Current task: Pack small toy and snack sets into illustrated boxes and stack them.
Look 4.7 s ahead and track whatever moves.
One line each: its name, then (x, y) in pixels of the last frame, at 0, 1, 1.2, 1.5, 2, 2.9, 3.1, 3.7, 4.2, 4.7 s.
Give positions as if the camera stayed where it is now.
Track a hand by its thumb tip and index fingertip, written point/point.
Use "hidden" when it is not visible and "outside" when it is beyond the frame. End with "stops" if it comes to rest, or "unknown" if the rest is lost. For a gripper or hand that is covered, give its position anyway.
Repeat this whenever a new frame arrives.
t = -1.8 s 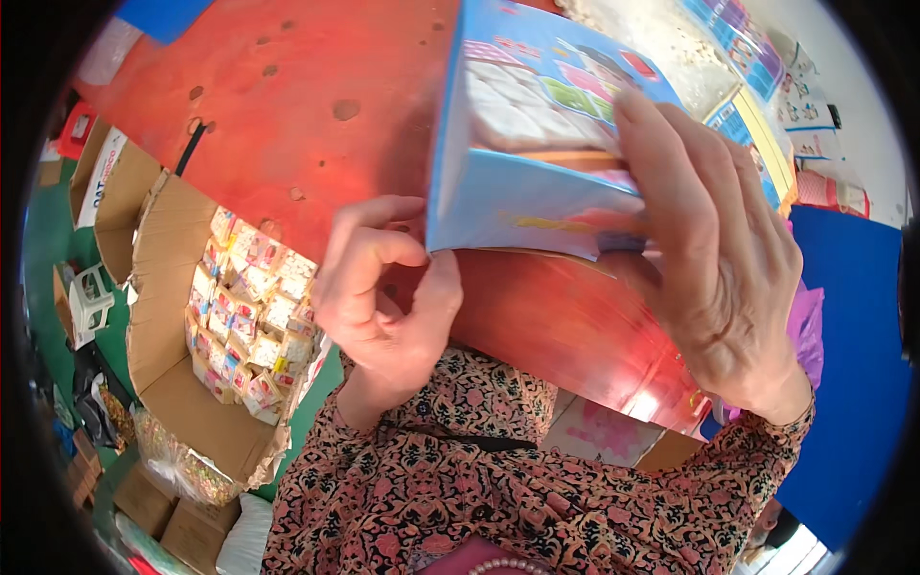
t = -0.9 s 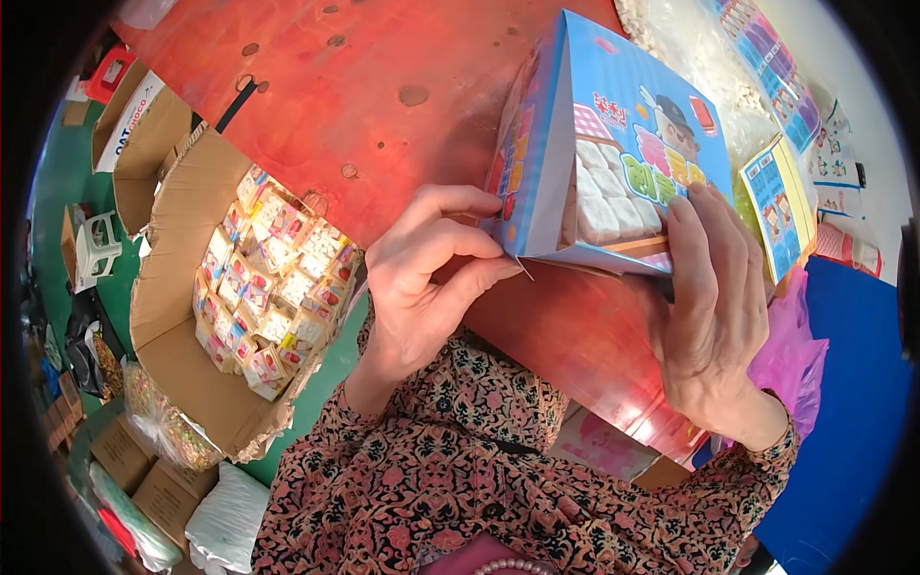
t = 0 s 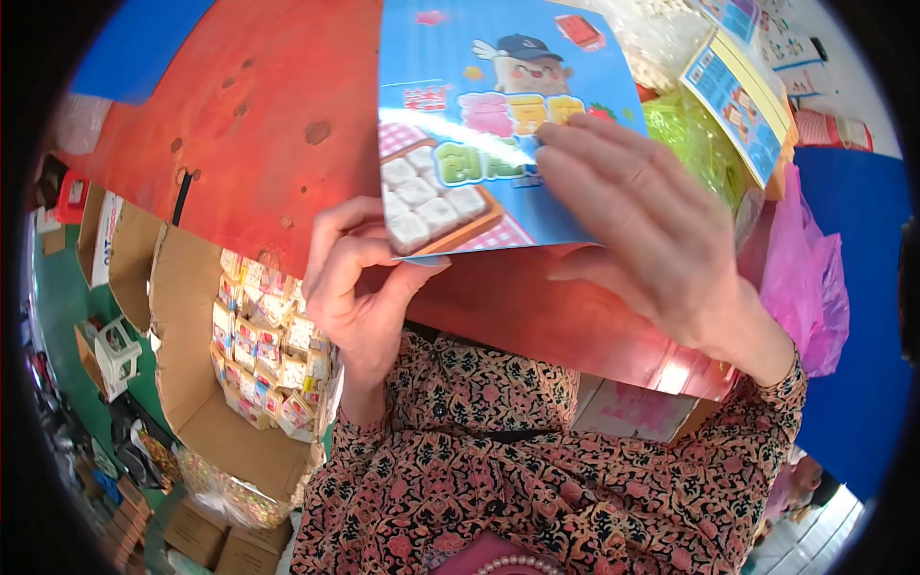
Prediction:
blue illustrated snack box: (503, 129) (497, 126) (499, 121) (531, 123) (509, 118) (509, 128) (502, 126) stops
left hand: (440, 255)/(402, 249) (458, 267)/(443, 196) (446, 253)/(433, 195) (387, 311)/(369, 149) (410, 244)/(419, 148) (457, 122)/(450, 25) (429, 98)/(413, 13) outside outside outside
right hand: (563, 250)/(555, 158) (577, 286)/(552, 155) (569, 291)/(559, 147) (697, 266)/(690, 117) (601, 279)/(629, 158) (710, 227)/(639, 133) (698, 202)/(633, 131) (603, 173)/(562, 154) (589, 182)/(564, 158) (594, 177)/(562, 159)

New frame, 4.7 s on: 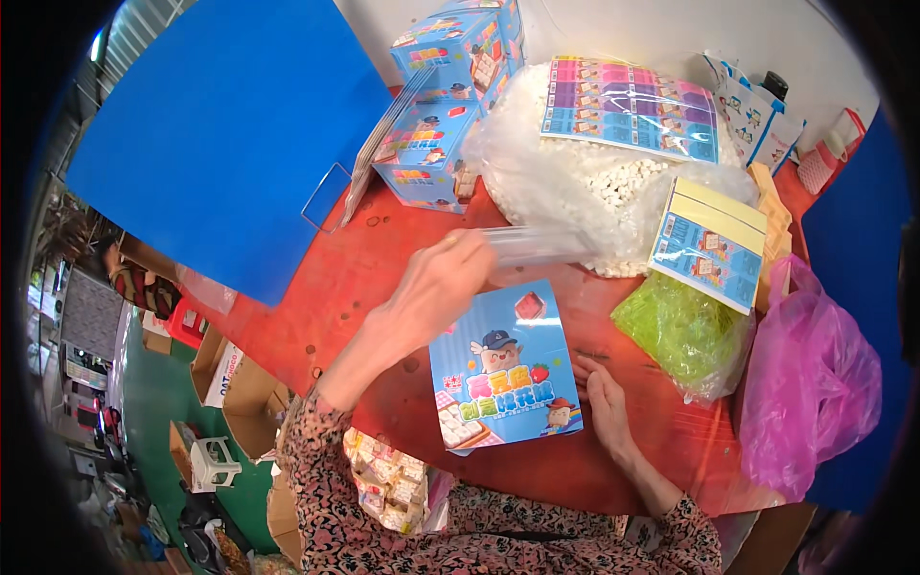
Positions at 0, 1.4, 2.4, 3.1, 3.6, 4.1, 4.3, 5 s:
blue illustrated snack box: (505, 368) (505, 368) (505, 368) (505, 370) (505, 355) (510, 341) (509, 340) (505, 318)
clear plastic bag: (532, 247) (723, 336) (795, 247) hidden hidden hidden hidden hidden
left hand: (476, 272)/(482, 264) (408, 320)/(412, 311) (414, 351)/(416, 344) (443, 376)/(421, 323) (376, 356)/(425, 311) (503, 426)/(433, 335) (499, 430)/(437, 341) (427, 344)/(454, 334)
right hand: (596, 370)/(581, 357) (765, 376)/(755, 353) (800, 257)/(792, 263) (562, 344)/(568, 317) (554, 330)/(556, 300) (560, 308)/(546, 304) (560, 305)/(542, 303) (570, 317)/(546, 314)

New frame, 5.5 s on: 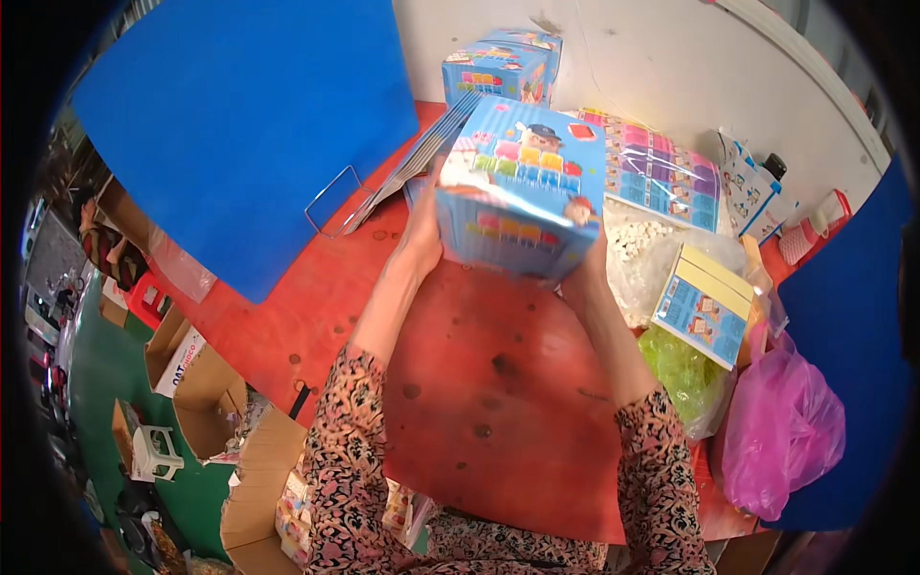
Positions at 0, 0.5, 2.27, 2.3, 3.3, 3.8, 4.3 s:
blue illustrated snack box: (520, 184) (524, 164) (470, 125) (469, 125) (459, 122) stops
bundle of flat box blanks: (410, 161) (410, 161) (388, 136) stops
left hand: (452, 173)/(468, 165) (443, 158)/(448, 145) (362, 118)/(352, 117) (361, 117)/(353, 118) (368, 121)/(360, 122) (369, 121)/(358, 119) (369, 121)/(361, 126)
right hand: (574, 193)/(563, 187) (592, 157)/(560, 156) (471, 142)/(526, 121) (469, 143)/(526, 122) (451, 150)/(519, 118) (469, 171)/(500, 147) (487, 185)/(500, 173)

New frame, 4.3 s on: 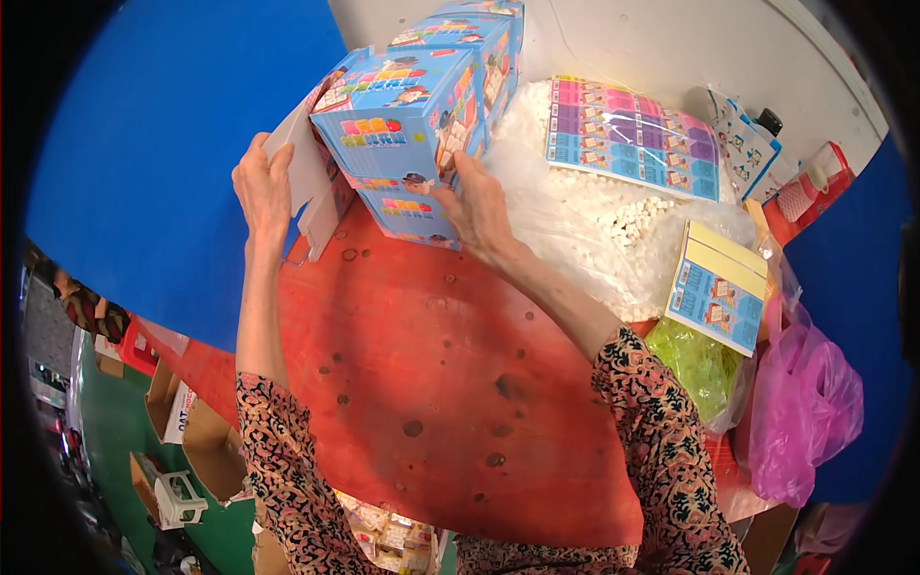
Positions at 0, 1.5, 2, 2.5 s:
bundle of flat box blanks: (308, 164) (306, 167) (306, 165) (288, 169)
left hand: (285, 143)/(279, 150) (286, 141)/(276, 144) (279, 142)/(269, 142) (245, 173)/(242, 167)
right hand: (436, 189)/(450, 172) (407, 134)/(404, 96) (409, 136)/(405, 97) (399, 140)/(396, 100)

